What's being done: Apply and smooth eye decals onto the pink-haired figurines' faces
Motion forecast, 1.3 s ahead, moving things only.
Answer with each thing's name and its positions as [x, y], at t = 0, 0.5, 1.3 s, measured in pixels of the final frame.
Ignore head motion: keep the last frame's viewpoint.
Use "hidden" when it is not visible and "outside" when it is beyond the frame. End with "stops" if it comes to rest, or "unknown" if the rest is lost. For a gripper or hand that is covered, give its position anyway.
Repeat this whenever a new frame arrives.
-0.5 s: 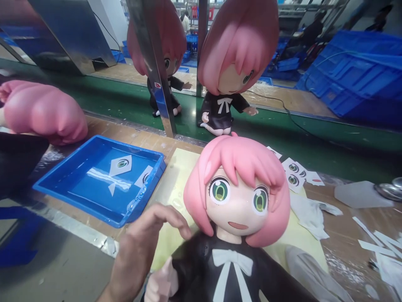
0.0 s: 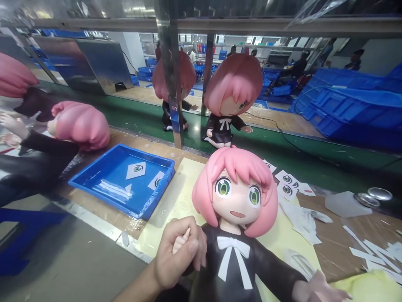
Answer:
pink-haired figurine in black dress: [232, 228] [234, 230] [227, 219]

